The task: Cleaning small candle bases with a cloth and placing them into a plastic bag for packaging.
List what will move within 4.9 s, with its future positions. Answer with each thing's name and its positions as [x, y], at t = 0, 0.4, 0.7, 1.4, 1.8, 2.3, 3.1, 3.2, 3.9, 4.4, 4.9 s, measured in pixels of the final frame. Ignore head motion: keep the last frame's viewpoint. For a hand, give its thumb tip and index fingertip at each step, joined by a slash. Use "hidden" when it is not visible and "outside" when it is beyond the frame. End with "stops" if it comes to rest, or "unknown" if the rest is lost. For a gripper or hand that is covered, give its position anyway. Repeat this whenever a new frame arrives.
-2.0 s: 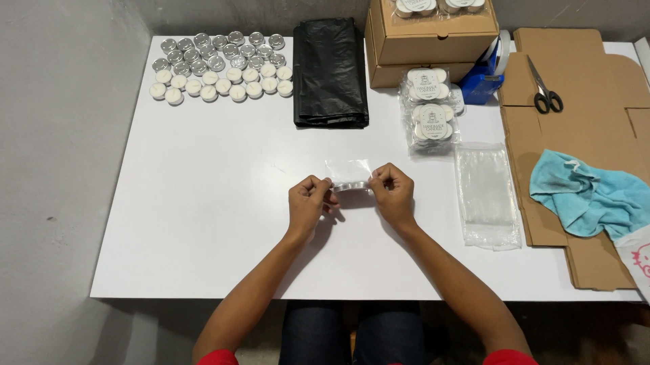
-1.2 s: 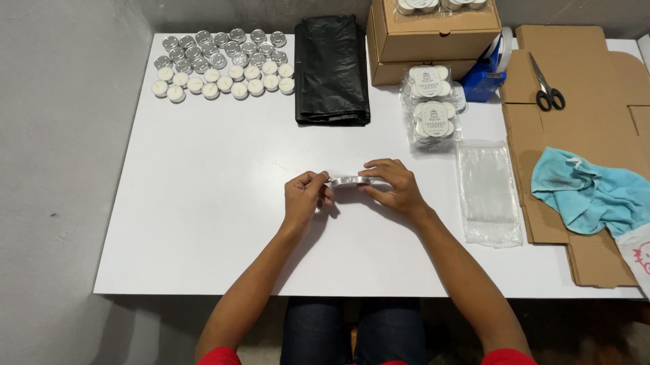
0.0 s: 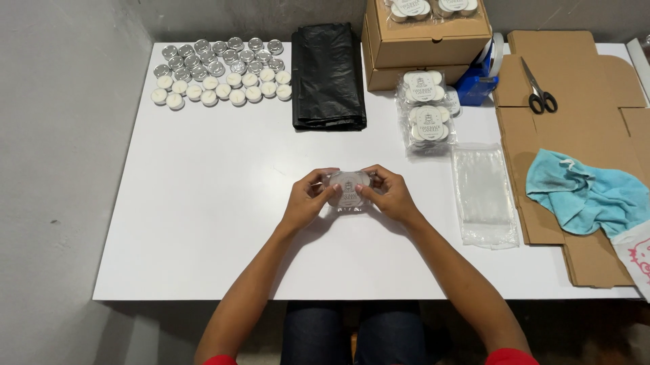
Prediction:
clear labeled bag of tealight candles: [348, 191] [348, 190] [347, 187] [336, 175] [336, 175] [335, 175] [336, 173] [336, 174] [335, 173] [341, 177] [357, 194]
left hand: [341, 187]/[340, 171] [344, 190]/[341, 183] [347, 184]/[344, 180] [331, 177]/[325, 172] [330, 177]/[323, 172] [330, 176]/[322, 171] [333, 173]/[324, 168] [330, 173]/[322, 170] [328, 174]/[322, 169] [336, 180]/[327, 175] [353, 197]/[353, 195]
right hand: [356, 189]/[355, 178] [360, 187]/[360, 175] [361, 184]/[364, 181] [507, 77]/[506, 74] [493, 70]/[495, 72] [490, 68]/[497, 75] [492, 82]/[487, 86] [492, 82]/[488, 85] [482, 85]/[481, 89] [503, 93]/[492, 91] [410, 168]/[389, 166]

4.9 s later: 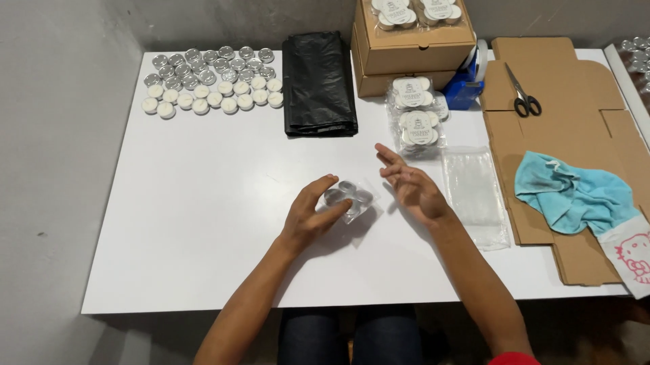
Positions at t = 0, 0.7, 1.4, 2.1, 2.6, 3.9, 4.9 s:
clear labeled bag of tealight candles: [349, 201] [352, 212] [356, 214] [361, 217] [351, 195] [423, 126] [423, 126]
blue Hello Kitty towel: [580, 201] [580, 201] [580, 201] [580, 201] [580, 201] [580, 201] [577, 223]
left hand: [346, 204]/[346, 202] [353, 211]/[360, 211] [352, 226]/[362, 220] [357, 222]/[362, 217] [346, 197]/[340, 187] [330, 189]/[338, 192] [324, 188]/[333, 193]
right hand: [401, 174]/[381, 173] [370, 200]/[354, 200] [357, 212]/[353, 203] [364, 208]/[356, 208] [356, 198]/[359, 192] [464, 145]/[478, 141] [604, 200]/[577, 190]

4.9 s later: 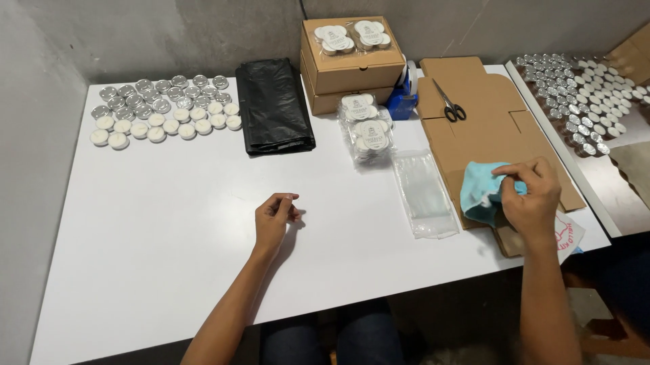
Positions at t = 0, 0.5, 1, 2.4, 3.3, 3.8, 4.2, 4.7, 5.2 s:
blue Hello Kitty towel: [500, 198] [522, 198] [423, 231] [332, 225] stops
white tealight candle: [234, 122] [234, 122] [234, 122] [234, 122] [233, 120] [234, 121] [233, 135] [285, 175] [286, 174]
left hand: [288, 197]/[298, 200] [286, 196]/[295, 201] [273, 192]/[283, 194] [251, 178]/[251, 175] [237, 122]/[222, 118] [237, 125]/[224, 117] [239, 141]/[226, 130] [289, 181]/[280, 165] [291, 180]/[279, 164]
right hand: [516, 177]/[495, 172] [587, 219]/[564, 208] [525, 191]/[493, 204] [289, 176]/[285, 173] [288, 179]/[284, 177] [290, 179]/[285, 177] [293, 174]/[287, 172] [312, 161]/[306, 168] [295, 180]/[287, 168]

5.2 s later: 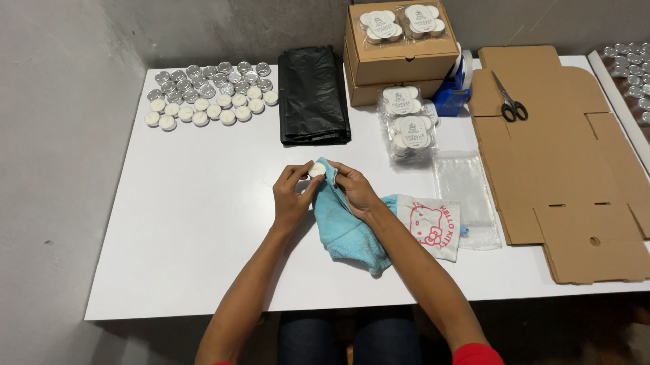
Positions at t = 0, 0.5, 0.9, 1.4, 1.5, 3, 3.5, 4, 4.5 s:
right hand: [327, 177]/[320, 163] [325, 179]/[321, 167] [328, 177]/[326, 169] [328, 177]/[325, 171] [327, 177]/[324, 167] [332, 179]/[329, 168] stops

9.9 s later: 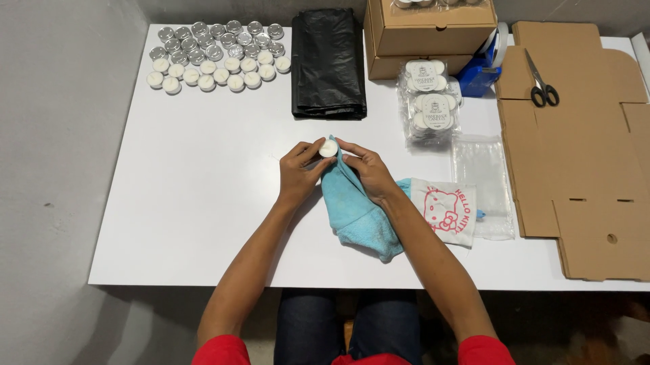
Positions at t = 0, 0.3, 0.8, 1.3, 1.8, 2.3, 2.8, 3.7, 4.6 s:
blue Hello Kitty towel: [370, 210] [370, 211] [370, 211] [371, 211] [371, 212] [371, 213] [373, 211] [380, 215] [383, 209]
white tealight candle: [328, 148] [331, 150] [332, 153] [335, 151] [336, 156] [332, 154] [316, 145] stops
left hand: [334, 159]/[323, 135] [335, 162]/[325, 138] [336, 164]/[327, 139] [339, 165]/[332, 139] [341, 168]/[333, 142] [337, 165]/[329, 142] [321, 153]/[311, 138] [251, 108]/[240, 103] [243, 88]/[224, 83]
right hand: [342, 156]/[335, 140] [339, 157]/[337, 143] [338, 158]/[335, 144] [342, 161]/[336, 142] [344, 157]/[339, 145] [341, 158]/[338, 148] [347, 152]/[351, 144] [339, 194]/[358, 182] [369, 173]/[370, 179]

